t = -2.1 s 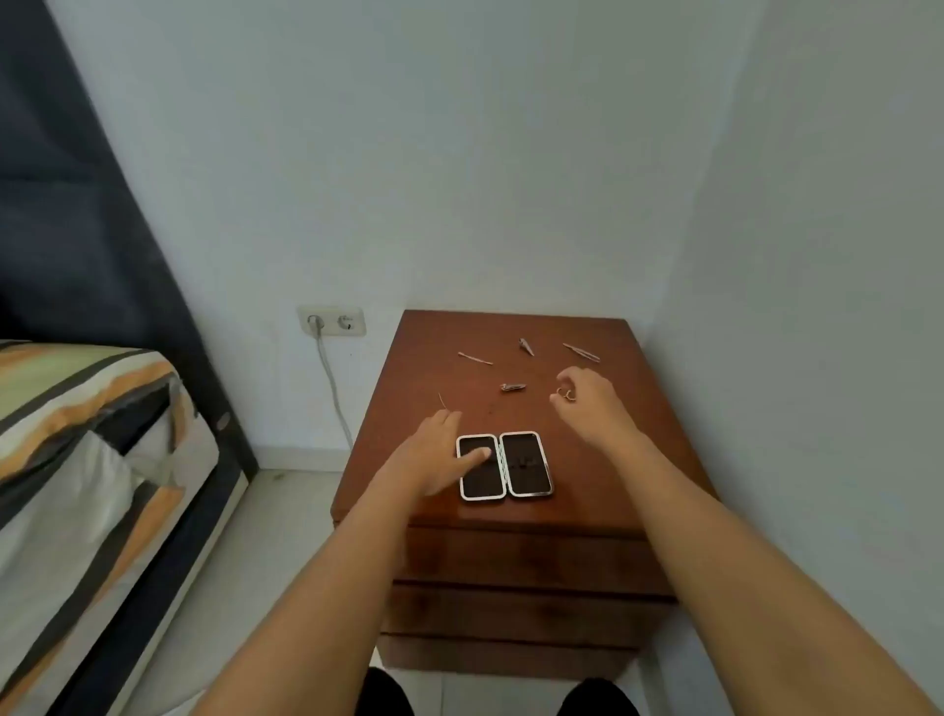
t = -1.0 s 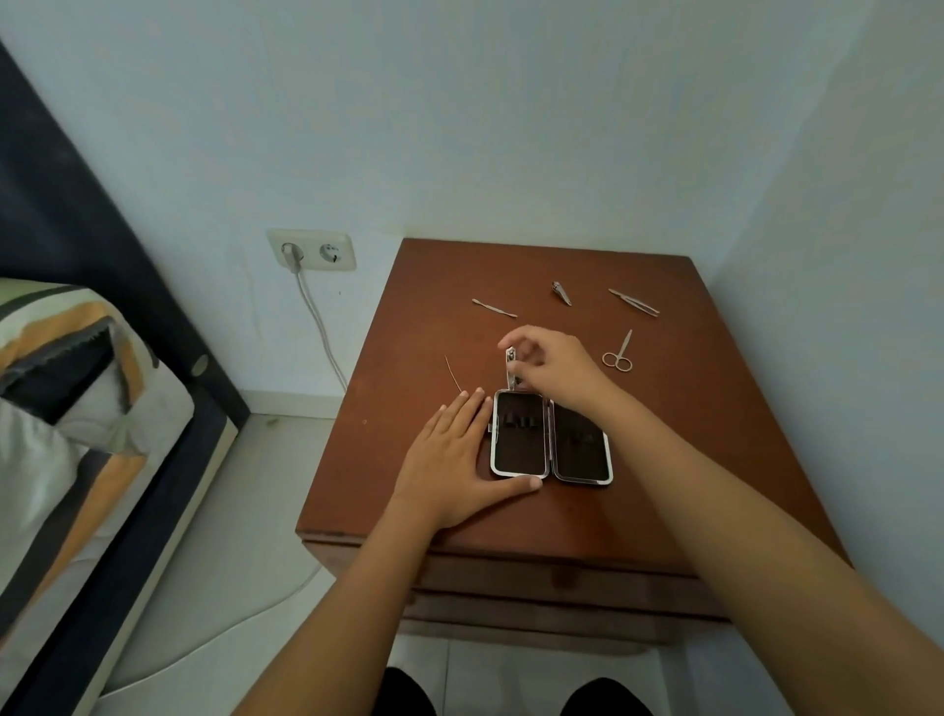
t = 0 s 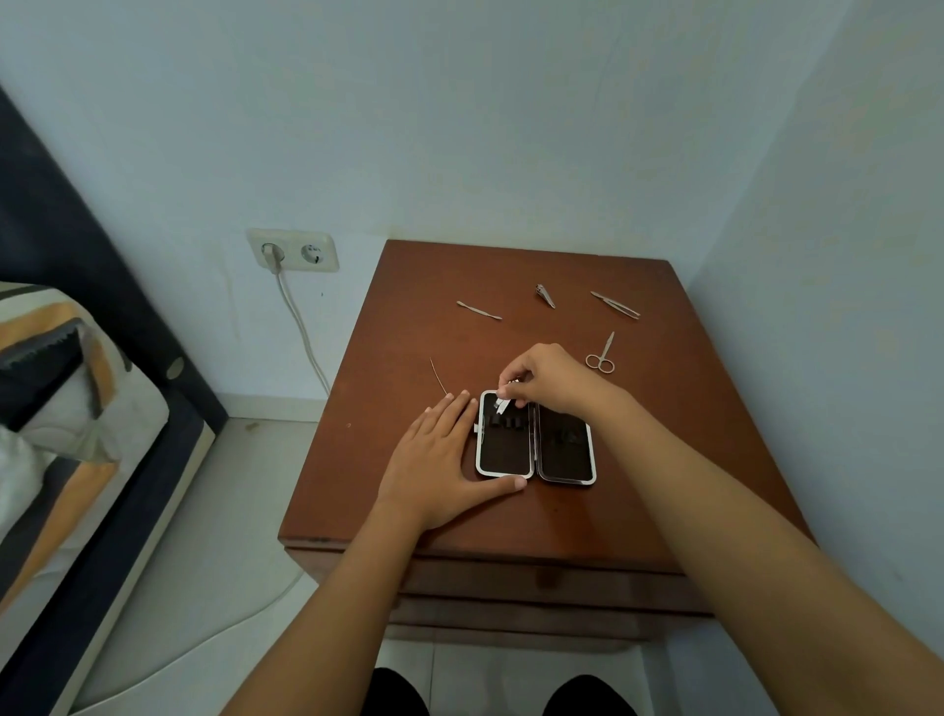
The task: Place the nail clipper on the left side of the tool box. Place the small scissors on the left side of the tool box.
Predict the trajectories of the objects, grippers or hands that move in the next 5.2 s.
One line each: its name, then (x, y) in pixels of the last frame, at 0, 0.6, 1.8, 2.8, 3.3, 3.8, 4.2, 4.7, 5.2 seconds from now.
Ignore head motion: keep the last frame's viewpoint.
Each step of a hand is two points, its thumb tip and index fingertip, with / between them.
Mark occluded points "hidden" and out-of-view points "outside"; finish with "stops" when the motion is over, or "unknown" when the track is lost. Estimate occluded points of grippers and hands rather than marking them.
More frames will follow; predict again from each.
large nail clipper: (506, 399) (502, 401) (504, 400) (494, 415) (498, 423) stops
small slanted nail clipper: (544, 295) (544, 295) (544, 295) (544, 295) (544, 295) (544, 295) (536, 325) (518, 385) (519, 406)
right hand: (499, 391)/(499, 399) (494, 400)/(490, 404) (496, 395)/(494, 405) (488, 394)/(489, 392) (488, 404)/(488, 397) (541, 307)/(545, 286) (542, 323)/(530, 321) (517, 376)/(507, 373) (513, 387)/(511, 385)

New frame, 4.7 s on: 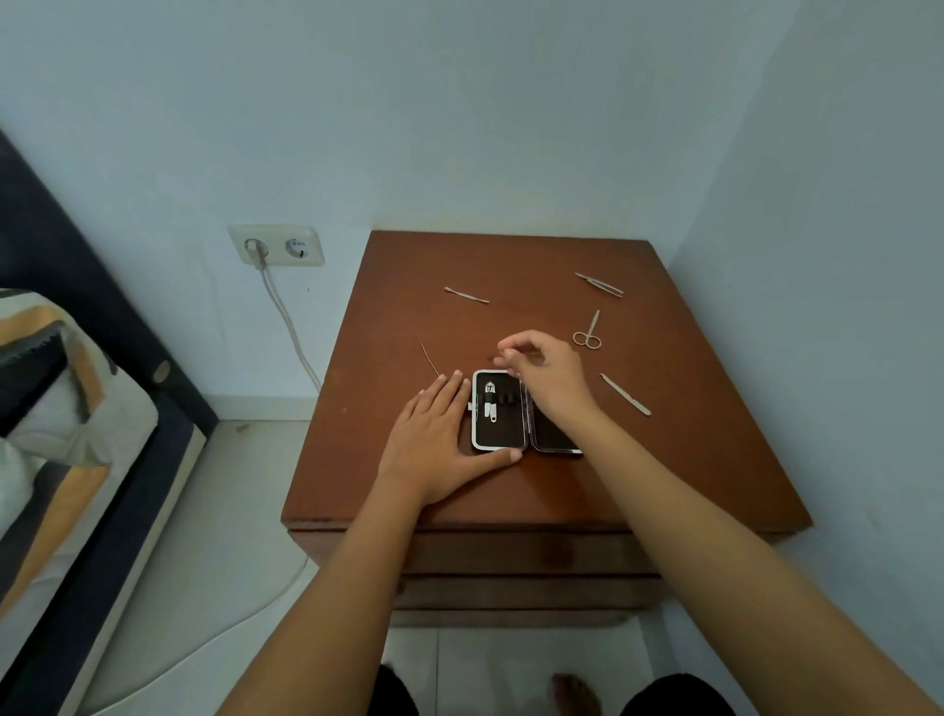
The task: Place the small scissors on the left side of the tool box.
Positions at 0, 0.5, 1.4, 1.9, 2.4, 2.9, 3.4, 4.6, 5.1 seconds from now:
small slanted nail clipper: (509, 362) (510, 382) (512, 406) stops
small scissors: (590, 334) (590, 334) (574, 326) (576, 332) (565, 328) (558, 338) (561, 346) (526, 443) (523, 446)
left hand: (518, 450)/(470, 369) (519, 453)/(471, 370) (516, 449)/(478, 368) (517, 448)/(479, 369) (518, 448)/(478, 367) (517, 448)/(479, 367) (512, 445)/(480, 371) (505, 461)/(477, 400) (497, 459)/(477, 402)
right hand: (508, 353)/(497, 350) (504, 365)/(502, 364) (570, 337)/(570, 333) (582, 338)/(583, 336) (574, 333)/(575, 334) (567, 337)/(567, 341) (577, 345)/(575, 351) (549, 446)/(558, 459) (543, 453)/(553, 461)

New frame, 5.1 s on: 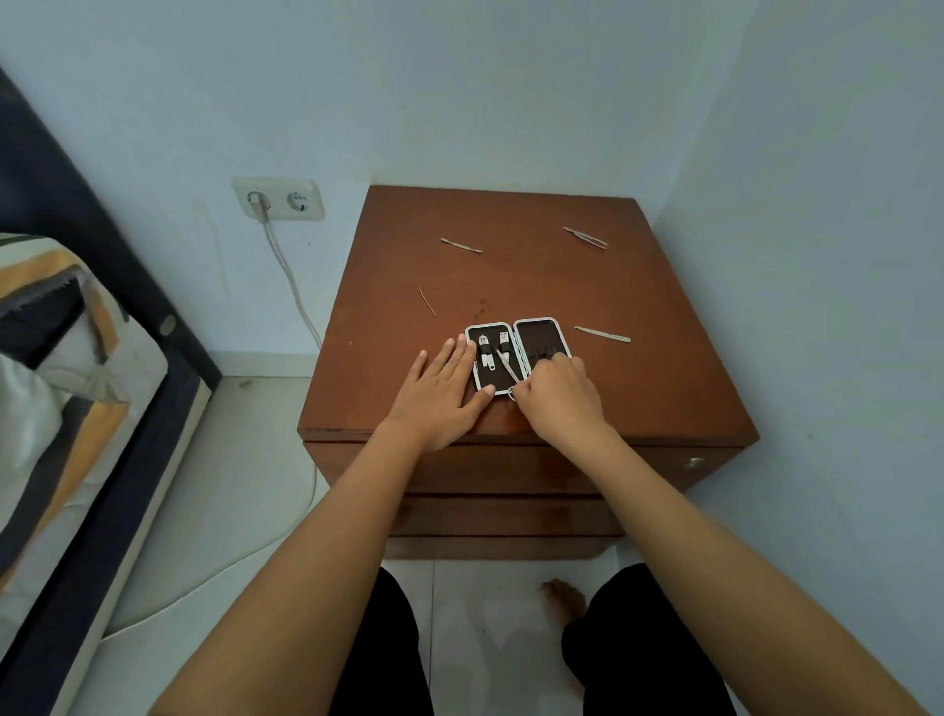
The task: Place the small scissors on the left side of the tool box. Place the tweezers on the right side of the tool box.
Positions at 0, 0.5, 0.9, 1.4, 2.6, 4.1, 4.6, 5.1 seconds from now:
metal tweezers: (587, 238) (587, 238) (587, 238) (587, 238) (540, 313) (544, 312) (542, 341) (545, 353)
right hand: (528, 376)/(537, 385) (521, 374)/(534, 382) (512, 381)/(507, 379) (589, 288)/(588, 270) (561, 309)/(552, 311) (536, 300)/(538, 289) (536, 345)/(531, 323) (541, 363)/(534, 329)

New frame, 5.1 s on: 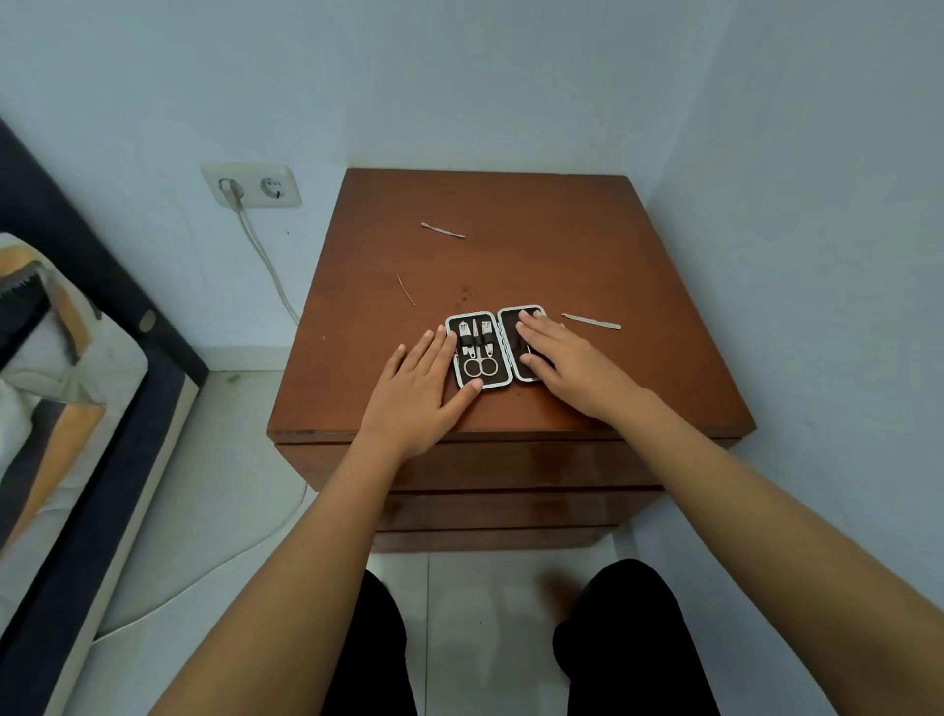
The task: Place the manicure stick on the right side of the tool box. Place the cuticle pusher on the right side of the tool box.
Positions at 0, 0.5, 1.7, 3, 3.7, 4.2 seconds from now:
flat pointed metal nail file: (593, 320) (591, 321) (534, 369) (516, 354) (517, 348) (517, 345)
right hand: (525, 354)/(519, 318) (605, 327)/(611, 320) (543, 370)/(539, 367) (527, 381)/(529, 359) (483, 278)/(487, 248) (464, 269)/(468, 243)

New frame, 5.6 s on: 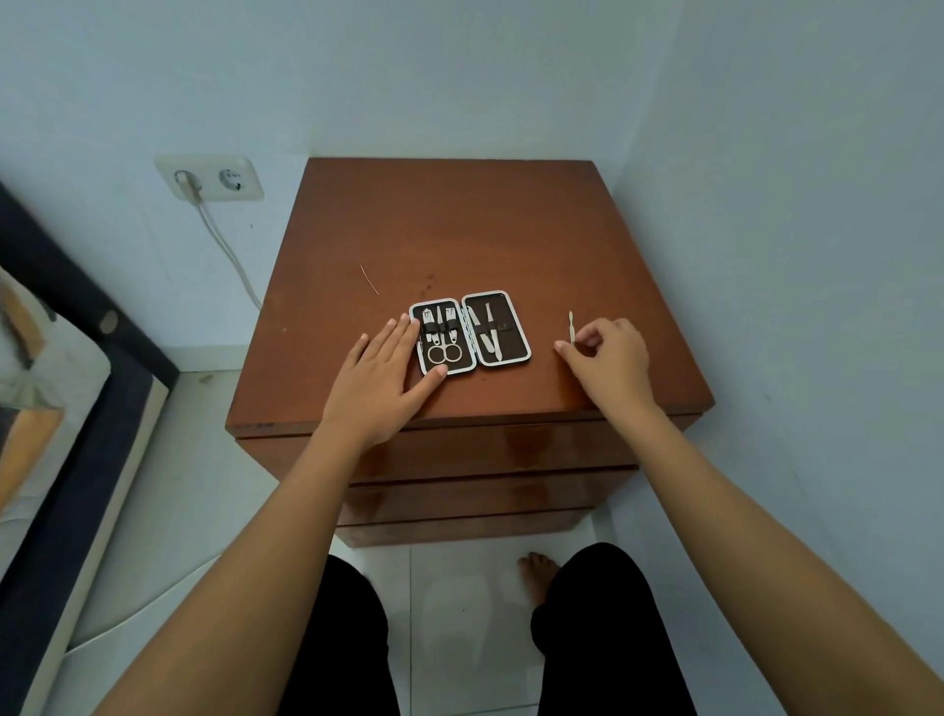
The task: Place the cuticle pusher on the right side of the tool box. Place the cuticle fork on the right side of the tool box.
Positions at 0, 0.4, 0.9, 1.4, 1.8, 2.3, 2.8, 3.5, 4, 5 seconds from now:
metal cuticle pusher: (572, 331) (562, 337) (530, 339) (518, 341) (511, 334) stops
thin metal manicure stick: (369, 279) (369, 279) (369, 279) (369, 279) (369, 279) (369, 279) (369, 279) (368, 277) (383, 278) (471, 343)
left hand: (440, 367)/(415, 313) (439, 367)/(414, 314) (437, 365)/(413, 312) (438, 365)/(413, 312) (439, 365)/(413, 312) (439, 365)/(413, 312) (431, 359)/(412, 313) (390, 283)/(370, 289) (365, 283)/(364, 289) (459, 331)/(463, 330)
right hand: (558, 342)/(575, 345) (575, 345)/(581, 356) (540, 350)/(539, 351) (533, 345)/(525, 351) (515, 344)/(516, 332) (512, 357)/(516, 336) (523, 327)/(519, 312) (522, 329)/(515, 304) (523, 331)/(514, 308) (526, 338)/(514, 312)

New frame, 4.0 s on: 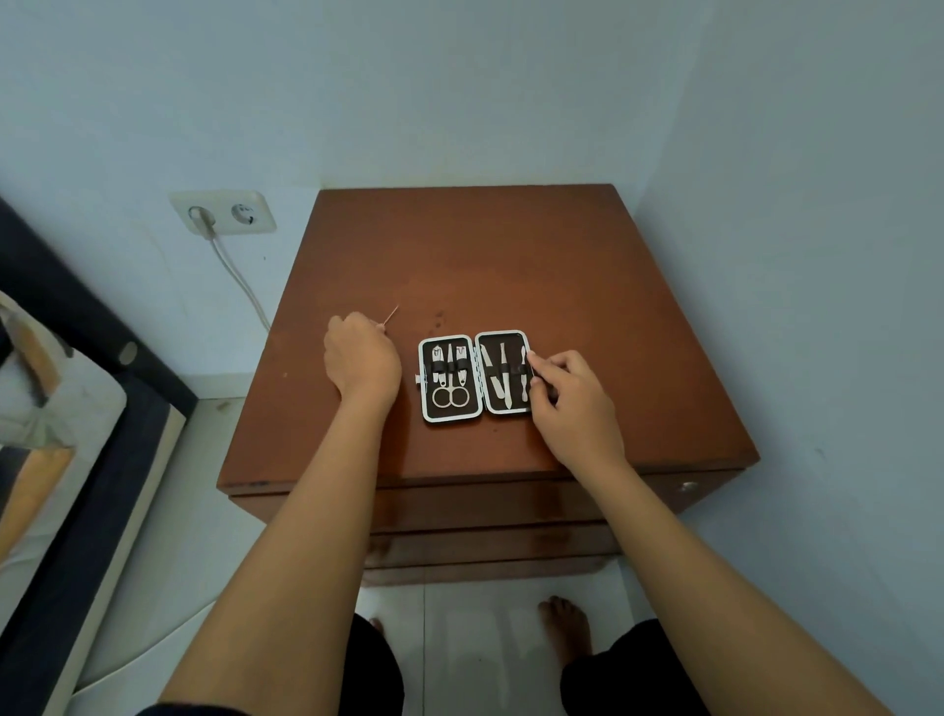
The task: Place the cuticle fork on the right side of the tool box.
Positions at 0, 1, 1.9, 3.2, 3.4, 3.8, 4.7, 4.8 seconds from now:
thin metal manicure stick: (389, 316) (484, 394) (530, 397) (526, 389) (525, 389) (522, 385) (515, 383) (515, 382)
left hand: (371, 322)/(370, 327) (468, 378)/(473, 376) (519, 413)/(532, 416) (528, 418)/(520, 400) (536, 420)/(521, 404) (522, 412)/(517, 407) (512, 397)/(499, 353) (487, 391)/(466, 344)

